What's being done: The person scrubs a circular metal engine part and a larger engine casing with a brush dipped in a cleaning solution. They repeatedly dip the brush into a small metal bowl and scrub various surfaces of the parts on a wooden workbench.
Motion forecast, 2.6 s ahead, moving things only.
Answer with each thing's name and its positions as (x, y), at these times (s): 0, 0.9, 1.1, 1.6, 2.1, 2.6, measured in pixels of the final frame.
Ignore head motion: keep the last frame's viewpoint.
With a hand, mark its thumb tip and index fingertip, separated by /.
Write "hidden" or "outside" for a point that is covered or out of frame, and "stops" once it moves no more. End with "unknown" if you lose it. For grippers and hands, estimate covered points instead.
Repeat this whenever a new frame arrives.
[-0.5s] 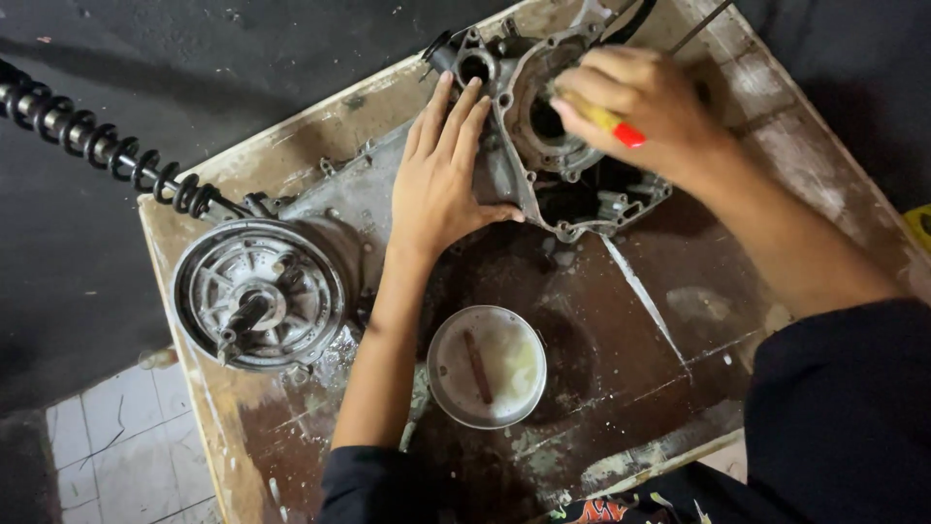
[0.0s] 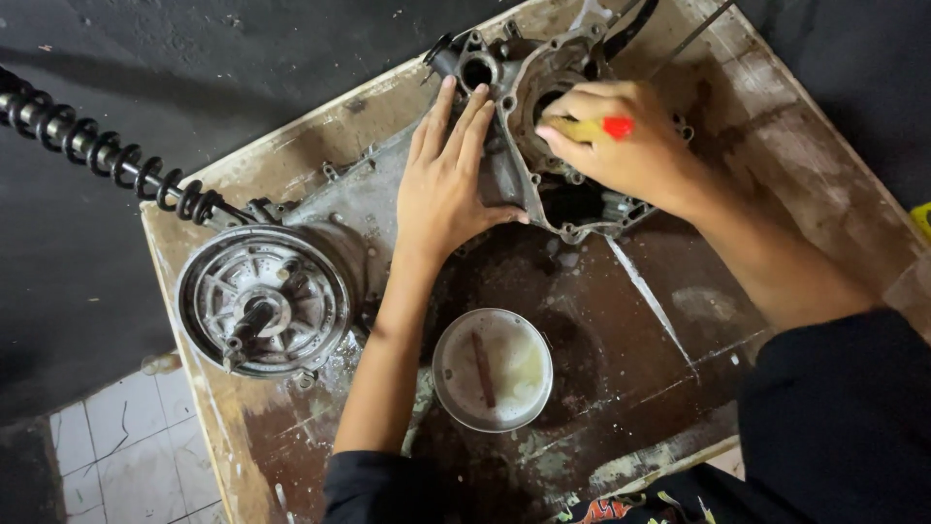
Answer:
yellow brush with red tip: (582, 130) (639, 85) (651, 129) (666, 100) (697, 84) (662, 133)
left hand: (523, 225)/(484, 101) (524, 220)/(480, 103) (525, 222)/(479, 99) (529, 221)/(488, 92) (532, 225)/(491, 95) (528, 216)/(500, 88)
right hand: (547, 128)/(553, 121) (586, 86)/(587, 72) (606, 123)/(606, 114) (625, 101)/(624, 100) (662, 82)/(653, 95) (638, 145)/(656, 134)

